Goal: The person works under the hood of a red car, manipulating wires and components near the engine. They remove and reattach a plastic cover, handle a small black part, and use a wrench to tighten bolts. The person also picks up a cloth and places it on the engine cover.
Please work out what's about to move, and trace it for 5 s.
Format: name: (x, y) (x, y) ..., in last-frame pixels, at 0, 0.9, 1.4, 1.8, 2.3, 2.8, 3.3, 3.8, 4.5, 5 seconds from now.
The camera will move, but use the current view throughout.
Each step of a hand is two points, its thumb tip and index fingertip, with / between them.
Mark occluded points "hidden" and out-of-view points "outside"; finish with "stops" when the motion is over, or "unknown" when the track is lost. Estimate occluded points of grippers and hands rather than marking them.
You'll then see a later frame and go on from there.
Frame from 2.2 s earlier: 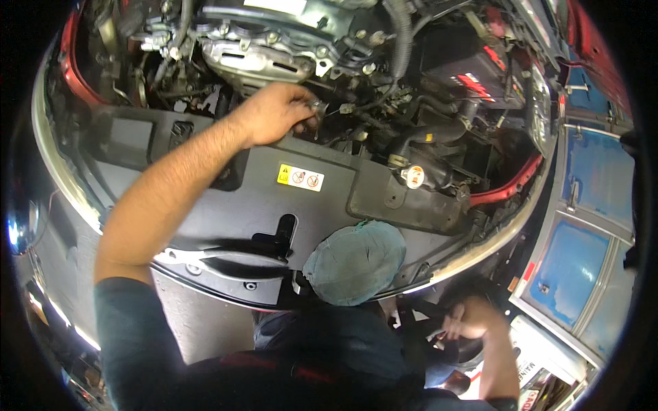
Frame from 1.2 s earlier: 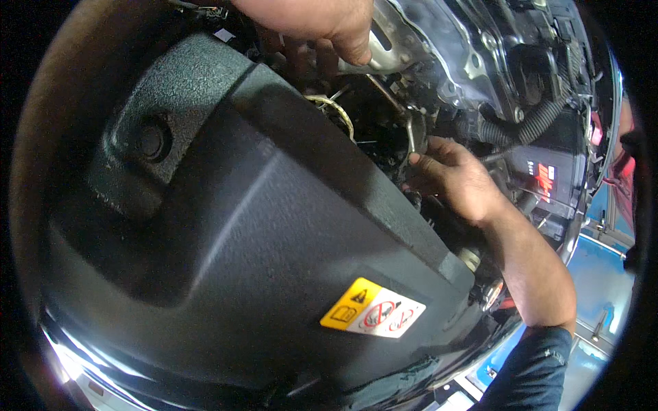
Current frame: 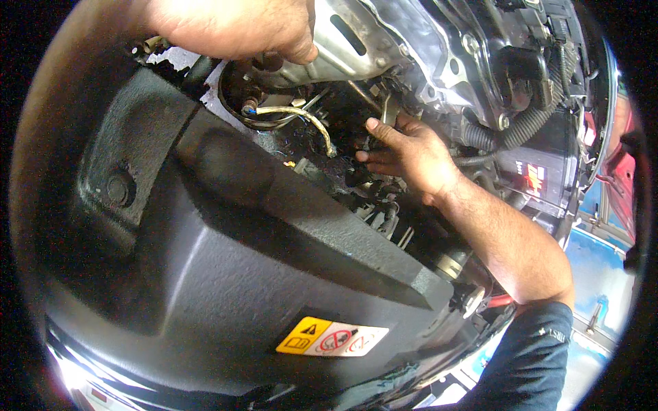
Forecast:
bent metal bracket: (390, 107) (393, 111) (390, 114) (398, 114) (409, 115) (390, 110) (393, 122) (392, 134) stops
right hand: (370, 119)/(370, 129) (378, 133)/(381, 139) (372, 136)/(374, 148) (380, 128)/(381, 133) (412, 124)/(393, 137) (383, 134)/(369, 143) (386, 137)/(379, 151) (376, 144)/(378, 146) (381, 133)/(379, 140) (385, 133)/(378, 136)

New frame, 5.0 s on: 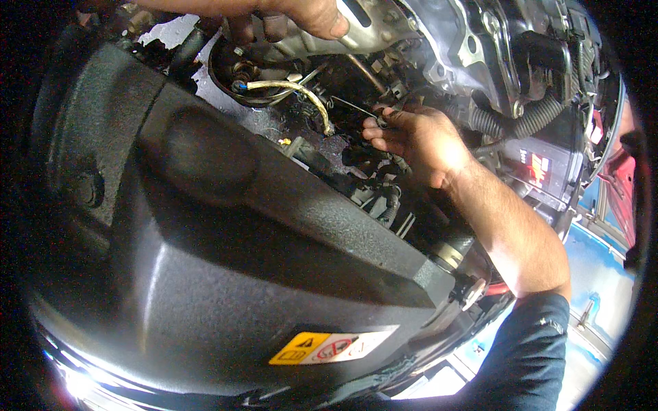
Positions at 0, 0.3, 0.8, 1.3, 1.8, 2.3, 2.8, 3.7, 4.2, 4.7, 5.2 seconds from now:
bent metal bracket: (397, 108) (395, 106) (395, 103) (399, 101) (400, 102) (405, 112) (485, 182) (340, 214) (326, 209) (337, 201) (417, 180)
thin metal pick tool: (355, 107) (352, 110) (348, 105) (351, 116) (353, 125) (359, 134) hidden hidden hidden hidden hidden
sensor plug with yellowish sleeved wire: (313, 98) (313, 98) (313, 98) (313, 98) (313, 98) (313, 98) (313, 98) (322, 113) (364, 124) (361, 112) (364, 84)
black harness cable with grey connector: hidden hidden hidden hidden hidden hidden (415, 138) (415, 138) (415, 138) (400, 144) hidden
right hand: (387, 111)/(378, 114) (386, 108)/(373, 114) (383, 108)/(373, 113) (378, 113)/(373, 122) (379, 119)/(370, 127) (386, 127)/(382, 122) (459, 183)/(460, 173) (378, 235)/(374, 208) (369, 225)/(354, 197) (378, 214)/(356, 188) (426, 189)/(418, 154)

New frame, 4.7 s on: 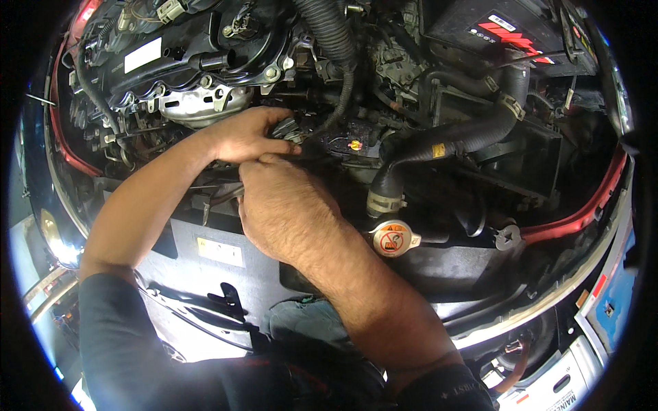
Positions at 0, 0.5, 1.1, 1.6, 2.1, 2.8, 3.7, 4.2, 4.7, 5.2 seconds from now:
bent metal bracket: (221, 198) (288, 160) (279, 112) (344, 55) (340, 47) (284, 79) (280, 122) (285, 109) (305, 107) (311, 109)
thin metal pick tool: hidden hidden hidden (289, 132) (278, 128) (250, 139) hidden hidden hidden hidden
sensor plug with yellowish sleeved wire: (285, 127) (240, 132) (257, 152) (254, 123) (244, 128) (266, 127) (262, 114) hidden hidden hidden
black harness cable with grey connector: (299, 136) hidden hidden (322, 123) stops
left hand: (293, 154)/(293, 125) (252, 150)/(249, 145) (251, 167)/(267, 137) (247, 141)/(264, 118) (253, 149)/(265, 128) (255, 152)/(259, 133) (266, 125)/(273, 129) (289, 116)/(283, 117) (303, 98)/(299, 110) (314, 96)/(308, 107)
right hand: (253, 195)/(256, 184) (288, 164)/(288, 142) (287, 142)/(297, 126) (327, 93)/(323, 95) (316, 92)/(314, 81) (279, 112)/(277, 99) (269, 166)/(282, 136) (264, 190)/(281, 160) (257, 188)/(273, 167) (252, 184)/(273, 169)

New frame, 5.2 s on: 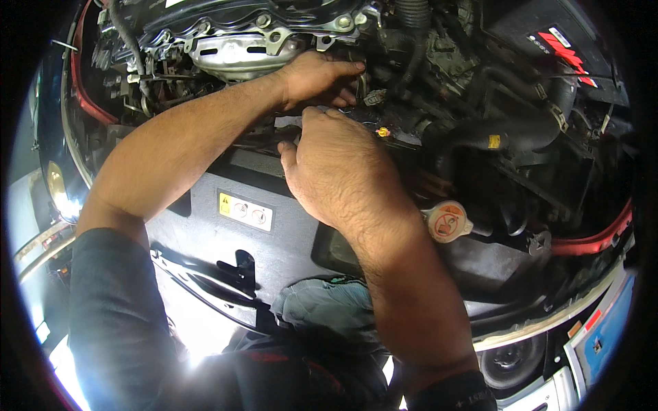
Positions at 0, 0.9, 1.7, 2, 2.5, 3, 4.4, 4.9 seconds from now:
bent metal bracket: (361, 80) (368, 80) (367, 82) (367, 80) (355, 105) (356, 85) (332, 66) (193, 89)
thin metal pick tool: hidden hidden hidden hidden (263, 147) (254, 143) (244, 139) hidden
black harness cable with grey connector: (375, 98) (375, 98) (375, 98) (375, 98) (375, 98) hidden (313, 99) (359, 92)
left hand: (367, 66)/(356, 78) (365, 63)/(361, 84) (362, 62)/(360, 84) (364, 61)/(360, 82) (345, 116)/(349, 115) (344, 96)/(355, 98) (340, 78)/(327, 81) (221, 110)/(226, 100)
right hand: (291, 143)/(315, 132) (281, 149)/(307, 133) (281, 159)/(309, 134) (281, 157)/(308, 133) (285, 163)/(306, 135) (282, 162)/(294, 136) (268, 171)/(292, 145) (276, 178)/(291, 154)

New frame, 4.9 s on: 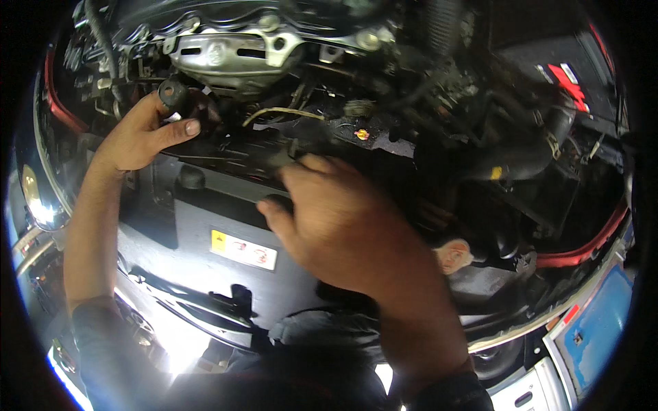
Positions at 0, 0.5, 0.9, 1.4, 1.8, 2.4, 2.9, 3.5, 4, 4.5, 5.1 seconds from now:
bent metal bracket: (173, 98) (206, 108) (212, 127) (214, 147) (187, 81) (108, 207) (115, 137) outside outside outside outside
thin metal pick tool: hidden hidden hidden hidden hidden hidden (239, 139) (301, 81) (291, 58) (282, 70) hidden
left hand: (205, 123)/(210, 110) (202, 137)/(211, 113) (198, 138)/(210, 110) (203, 144)/(213, 129) (203, 116)/(208, 74) (65, 236)/(163, 211) (84, 143)/(170, 161) outside outside outside (321, 42)/(290, 6)
right hand: (274, 208)/(286, 179) (285, 214)/(296, 172) (294, 221)/(297, 179) (288, 219)/(295, 179) (283, 207)/(297, 179) (267, 146)/(274, 121) (269, 156)/(269, 126) (300, 105)/(305, 92) (285, 101)/(299, 114) (302, 89)/(306, 97) (300, 107)/(319, 58)

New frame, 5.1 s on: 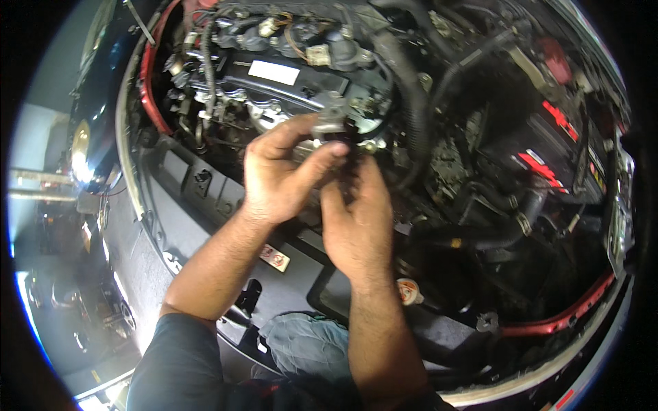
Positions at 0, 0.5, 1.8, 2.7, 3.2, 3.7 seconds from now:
bent metal bracket: (332, 121) (332, 182) hidden (353, 157) hidden hidden
left hand: (338, 150)/(328, 125) (334, 199)/(347, 186) (371, 179)/(359, 179) (359, 164)/(353, 154) (350, 159)/(346, 157) (351, 164)/(349, 157)
right hand: (324, 179)/(341, 154) (340, 184)/(366, 144) (383, 203)/(376, 195) (544, 343)/(544, 334) (546, 344)/(550, 332) (553, 342)/(558, 328)

